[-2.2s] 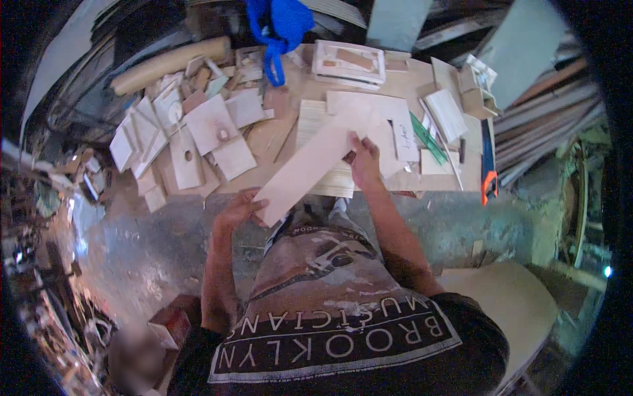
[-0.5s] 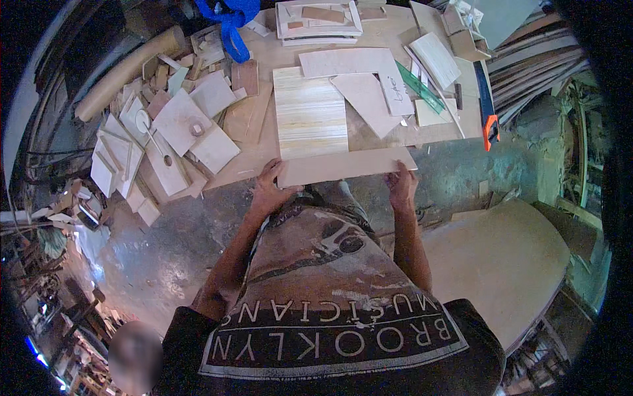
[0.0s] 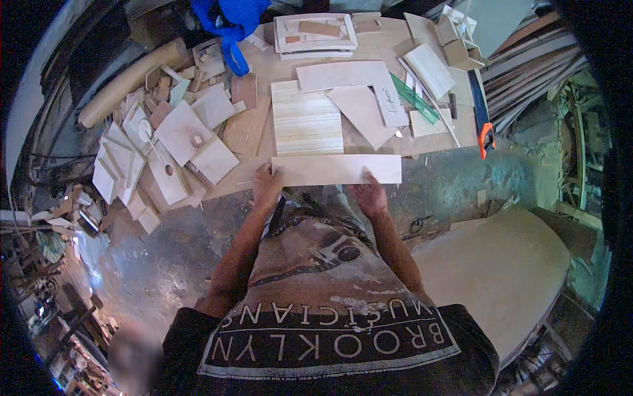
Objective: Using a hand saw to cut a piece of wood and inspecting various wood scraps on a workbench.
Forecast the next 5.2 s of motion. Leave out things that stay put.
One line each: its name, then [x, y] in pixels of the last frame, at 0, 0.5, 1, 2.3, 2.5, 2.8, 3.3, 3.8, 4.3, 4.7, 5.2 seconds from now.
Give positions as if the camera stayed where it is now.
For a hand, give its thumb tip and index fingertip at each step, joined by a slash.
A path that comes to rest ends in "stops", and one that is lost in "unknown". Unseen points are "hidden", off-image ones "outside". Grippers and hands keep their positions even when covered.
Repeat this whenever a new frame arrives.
long thin plywood strip: [336, 169] [334, 155] [343, 152] [342, 153] [342, 152] [341, 153] [342, 153] [337, 151] [344, 153] stops
left hand: [280, 169]/[276, 164] [276, 161]/[275, 152] [282, 157]/[277, 147] [279, 172]/[281, 161] [279, 174]/[283, 164] [284, 170]/[283, 164] [291, 156]/[280, 152] [286, 153]/[277, 151] [311, 159]/[284, 140] [315, 159]/[277, 140] [313, 160]/[265, 147]
right hand: [372, 174]/[365, 170] [351, 161]/[345, 163] [361, 157]/[356, 162] [360, 158]/[355, 164] [363, 159]/[358, 166] [338, 168]/[341, 144] [331, 168]/[323, 146] [331, 168]/[322, 146] [329, 168]/[321, 146] [334, 165]/[333, 145] [358, 166]/[363, 155]

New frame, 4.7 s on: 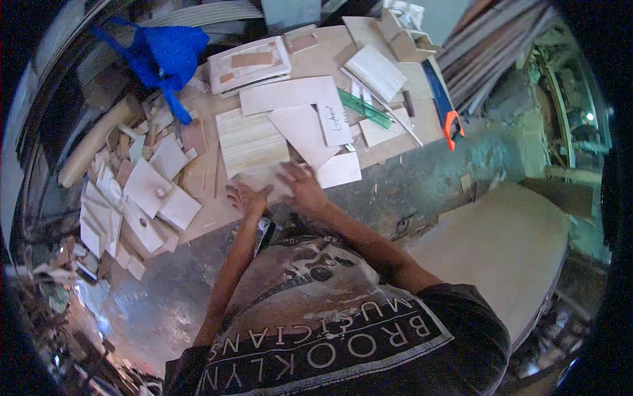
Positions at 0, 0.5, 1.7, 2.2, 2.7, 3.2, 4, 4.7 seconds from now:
long thin plywood strip: [297, 179] [298, 181] [295, 180] [296, 181] [295, 184] [295, 183] [297, 178] [312, 179]
striped pale wooden board: [253, 146] [253, 146] [253, 146] [253, 146] [253, 146] [253, 146] [253, 146] [266, 151]
rectangular plywood offcut: [284, 94] [284, 94] [293, 97] [344, 55] [346, 39] stops
angled plywood offcut: [303, 132] [303, 132] [318, 121] [375, 85] [359, 67] [364, 70] stops
small wood piece with handwriting: [333, 120] [333, 120] [351, 103] [401, 73] [390, 58] [392, 65] stops
left hand: [272, 188]/[234, 176] [269, 189]/[223, 186] [272, 188]/[226, 182] [270, 190]/[223, 186] [269, 191]/[224, 194] [269, 191]/[224, 196] [275, 183]/[230, 184] [277, 193]/[243, 198]
right hand: [289, 192]/[283, 173] [313, 188]/[316, 175] [351, 136]/[342, 116] [406, 109]/[398, 85] [378, 99]/[381, 75] [304, 204]/[303, 205] [295, 193]/[297, 194] [309, 193]/[314, 185]

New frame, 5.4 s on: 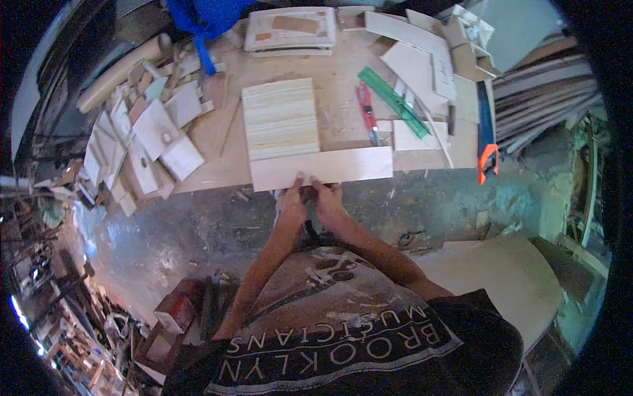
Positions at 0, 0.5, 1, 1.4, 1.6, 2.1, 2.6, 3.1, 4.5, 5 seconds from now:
long thin plywood strip: [322, 168] [325, 168] [323, 170] [306, 159] [311, 152] [279, 161] [268, 166] [267, 164] [207, 181] [216, 188]
striped pale wooden board: [282, 124] [284, 123] [285, 124] [274, 108] [283, 103] [248, 97] [261, 88] [209, 88] [216, 44] [229, 35]
green plastic ruler: [394, 102] [394, 102] [403, 110] [403, 105] [405, 105] [391, 103] [385, 102] [396, 105] [366, 91] [366, 91]
dark pen: hidden hidden hidden hidden hidden hidden hidden hidden [253, 144] [285, 112]
left hand: [300, 178]/[293, 176] [303, 174]/[296, 172] [299, 174]/[296, 171] [266, 169]/[275, 160] [263, 161]/[270, 152] [285, 167]/[271, 163] [284, 173]/[269, 170] [204, 170]/[201, 159] [188, 174]/[201, 161] [193, 175]/[202, 163]
right hand: [314, 178]/[316, 173] [419, 138]/[421, 134] [413, 133]/[423, 118] [417, 123]/[417, 112] [414, 122]/[416, 114] [405, 132]/[409, 111] [391, 118]/[397, 99] [416, 131]/[426, 112] [260, 134]/[250, 129] [315, 104]/[302, 94]

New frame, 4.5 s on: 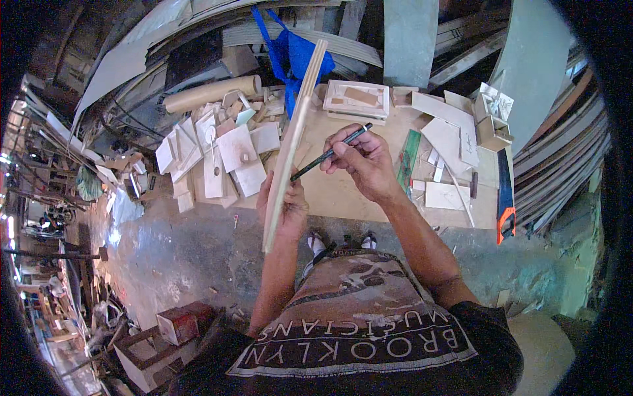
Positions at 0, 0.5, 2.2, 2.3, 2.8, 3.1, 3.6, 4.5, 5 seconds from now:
long thin plywood strip: [282, 183] [285, 193] [327, 162] [334, 170] [345, 177] [344, 190] [364, 216] [366, 170] [336, 162]
striped pale wooden board: [307, 94] [313, 91] [291, 129] [301, 135] [311, 139] [315, 145] [337, 174] stops
dark pen: [330, 152] [351, 137] [356, 197] [363, 200] [343, 207] [421, 213] [424, 197] [427, 176] [386, 178]
left hand: [268, 175]/[283, 166] [269, 180]/[280, 171] [287, 164]/[291, 163] [300, 170]/[303, 169] [317, 179]/[319, 179] [319, 187]/[317, 187] [343, 219]/[342, 216] [311, 166]/[302, 154] [282, 148]/[286, 143]
right hand: [336, 147]/[330, 144] [369, 133]/[362, 128] [359, 211]/[355, 205] [363, 197]/[360, 192] [344, 215]/[343, 210] [408, 219]/[407, 218] [416, 212]/[413, 216] [424, 163]/[419, 169] [405, 175]/[402, 181]

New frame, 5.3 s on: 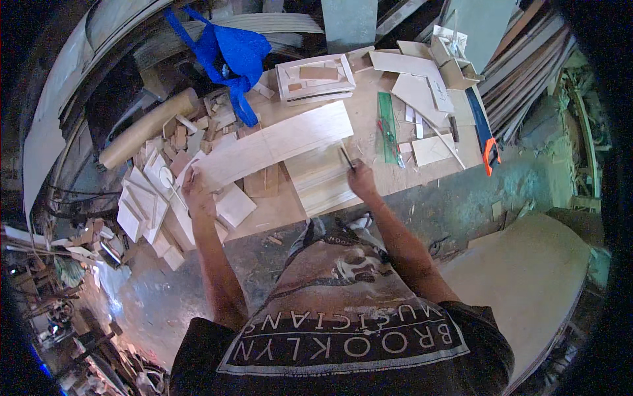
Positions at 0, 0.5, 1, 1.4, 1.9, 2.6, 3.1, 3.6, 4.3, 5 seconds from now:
long thin plywood strip: [272, 145] [331, 140] [404, 199] [320, 211] [304, 213] [312, 210] [416, 184] [480, 157] [491, 129] [486, 138]
dark pen: [348, 160] [373, 160] [368, 148] stops
left hand: [199, 171]/[199, 162] [253, 169]/[247, 158] [332, 206]/[324, 199] [269, 239]/[258, 234] [265, 230]/[260, 228] [278, 229]/[278, 223] [427, 201]/[421, 192] [480, 171]/[473, 159] [493, 134]/[485, 124] [489, 147]/[481, 138]
right hand: [353, 168]/[353, 163] [379, 164]/[382, 147] [455, 201]/[454, 187] [386, 199]/[383, 182] [362, 190]/[361, 181] [370, 183]/[369, 180] [439, 237]/[437, 235] [569, 243]/[555, 226] [557, 216]/[545, 199] [489, 157]/[491, 147]

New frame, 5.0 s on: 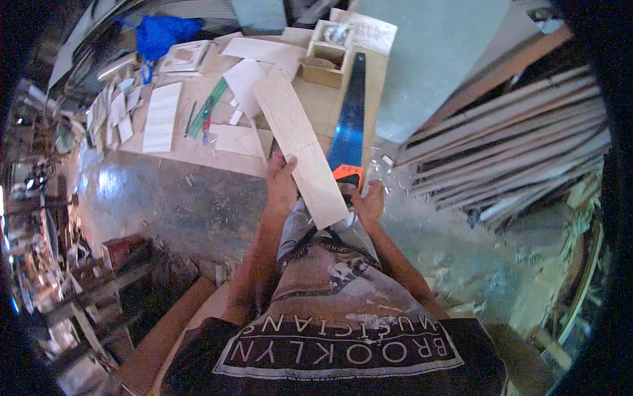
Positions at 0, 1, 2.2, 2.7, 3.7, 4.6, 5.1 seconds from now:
long thin plywood strip: [302, 147] [349, 160] [365, 161] [369, 160] stops
hand saw with orange handle: [349, 134] [458, 195] [404, 260] [378, 235] [356, 240] [354, 240] [360, 220]
left hand: [295, 159]/[293, 144] [350, 170]/[349, 167] [341, 169]/[350, 146] [359, 168]/[361, 150] [366, 147]/[363, 129] stops
right hand: [352, 190]/[367, 181] [453, 248]/[456, 247] [382, 307]/[388, 305] [366, 282]/[378, 276] [335, 282]/[349, 268] [336, 286]/[348, 274] [344, 263]/[354, 252]

